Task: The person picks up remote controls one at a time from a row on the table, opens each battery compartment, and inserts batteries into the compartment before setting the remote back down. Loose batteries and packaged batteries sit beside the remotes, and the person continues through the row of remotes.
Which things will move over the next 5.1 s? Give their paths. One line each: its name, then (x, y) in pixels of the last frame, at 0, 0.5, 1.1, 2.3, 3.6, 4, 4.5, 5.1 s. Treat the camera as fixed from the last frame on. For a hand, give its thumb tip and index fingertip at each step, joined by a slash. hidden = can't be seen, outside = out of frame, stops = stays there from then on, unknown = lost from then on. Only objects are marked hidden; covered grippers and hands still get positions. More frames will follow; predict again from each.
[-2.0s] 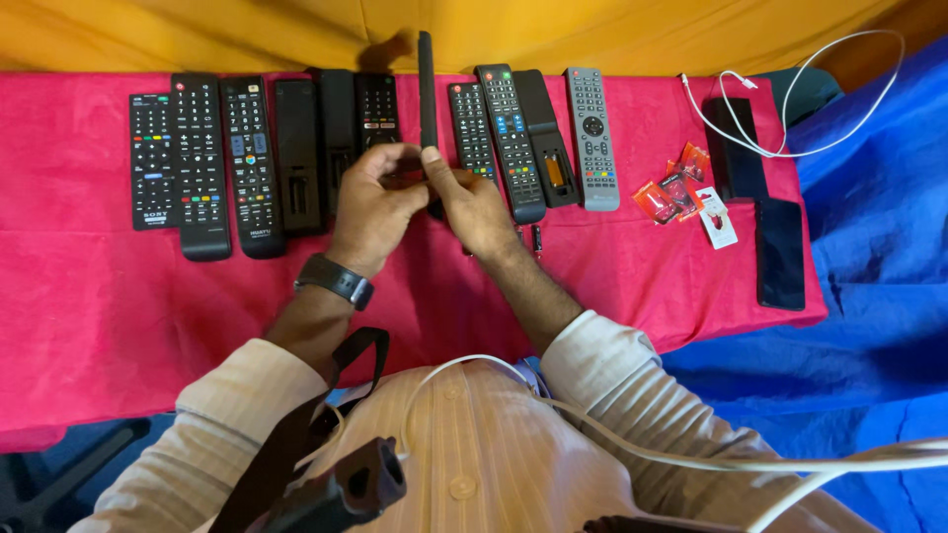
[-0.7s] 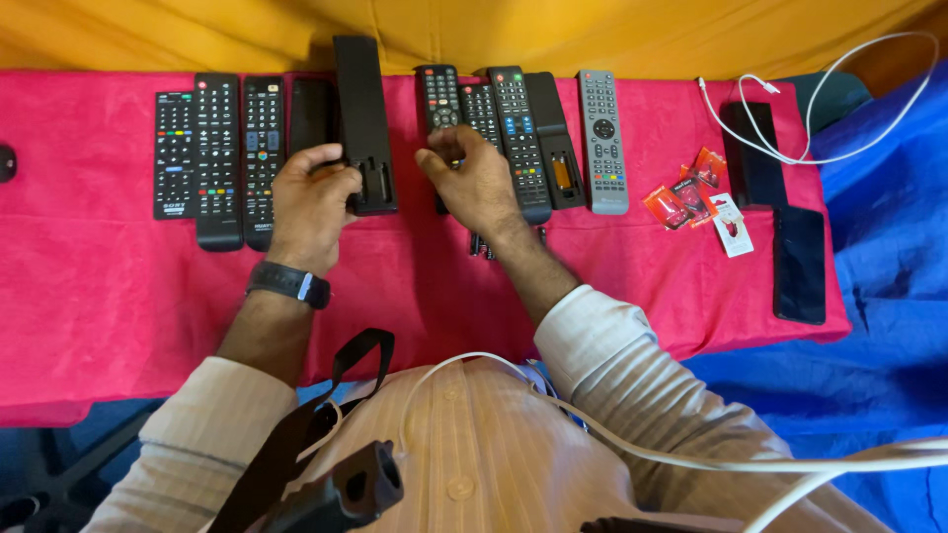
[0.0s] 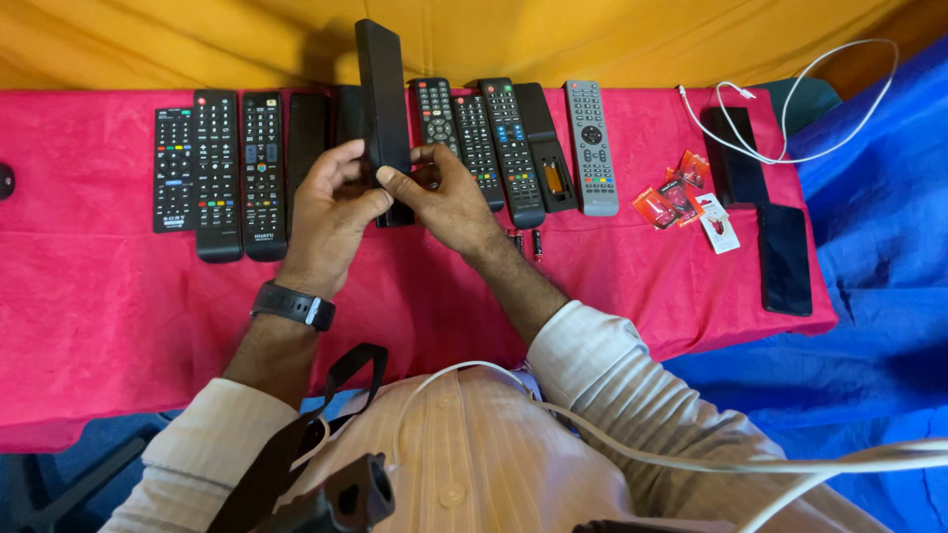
flat black remote with round pad and white app buttons: (385, 121) (402, 120) (371, 126) (401, 152) (394, 156) stops
silver-grey remote: (591, 148) (591, 148) (591, 148) (591, 148) (584, 118) (574, 123) (546, 137) (567, 131)
left hand: (384, 196)/(365, 145) (404, 205)/(387, 143) (379, 201)/(384, 155) (384, 199)/(375, 177) (491, 169)/(490, 154) (525, 160)/(523, 144) (521, 188)/(520, 162) (439, 187)/(424, 165)
right hand: (385, 172)/(406, 159) (397, 167)/(407, 165) (394, 180)/(402, 160) (405, 189)/(428, 168) (568, 145)/(590, 132) (589, 137)/(547, 126) (546, 159)/(537, 142) (545, 165)/(580, 140)

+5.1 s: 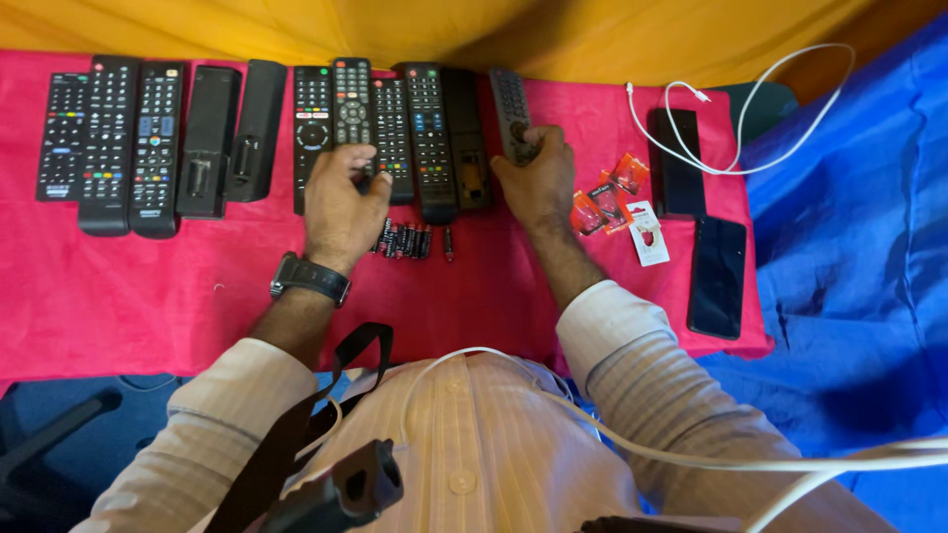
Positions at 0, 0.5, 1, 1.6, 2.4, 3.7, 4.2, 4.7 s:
silver-grey remote: (514, 124) (524, 128) (510, 134) (519, 137) (529, 140) stops
long rounded black remote with blue buttons: (430, 142) (430, 142) (430, 142) (446, 131) (437, 133) (442, 84) (444, 74) (426, 81)
black and red battery: hidden hidden hidden hidden (441, 180) hidden hidden (410, 173)
left hand: (384, 176)/(369, 152) (353, 185)/(335, 156) (419, 202)/(403, 158) (462, 216)/(446, 168) (429, 194)/(428, 174) (401, 90)/(425, 95) (411, 99)/(419, 113) (390, 90)/(416, 103)
right hand: (497, 158)/(532, 135) (531, 135)/(539, 134) (522, 136)/(524, 133) (501, 178)/(512, 161) (448, 192)/(463, 179) (436, 161)/(438, 138) (436, 156)/(440, 137) (428, 145)/(438, 145)

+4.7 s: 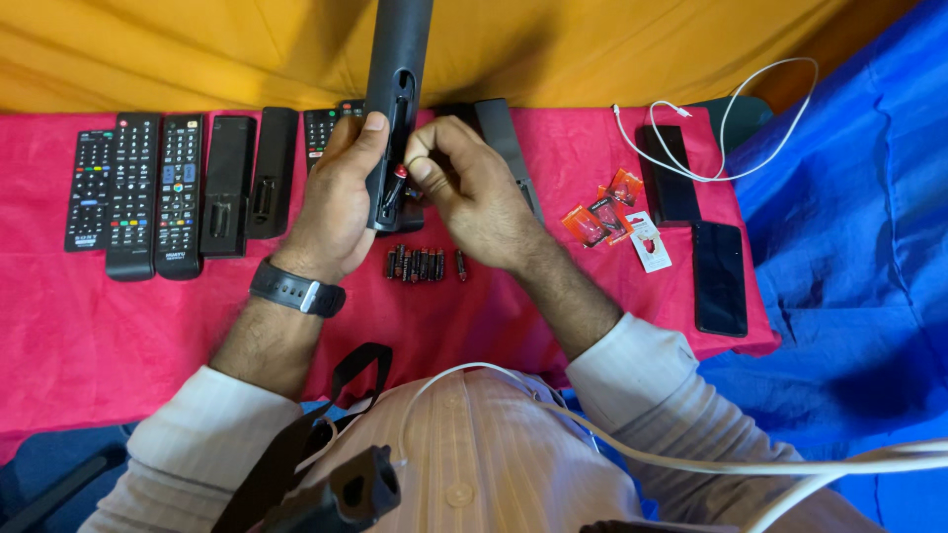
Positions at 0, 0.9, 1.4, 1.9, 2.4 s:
long rounded black remote with blue buttons: (394, 101) (380, 120) (388, 133) (430, 159) (436, 156)
black and red battery: (396, 188) (459, 234) (458, 255) (461, 263) (461, 263)
left hand: (372, 111)/(398, 121) (357, 131)/(388, 141) (374, 156)/(397, 166) (420, 178)/(432, 187) (418, 189)/(422, 183)
right hand: (410, 160)/(420, 160) (463, 205)/(462, 199) (454, 229)/(459, 221) (445, 208)/(445, 206) (457, 198)/(467, 189)

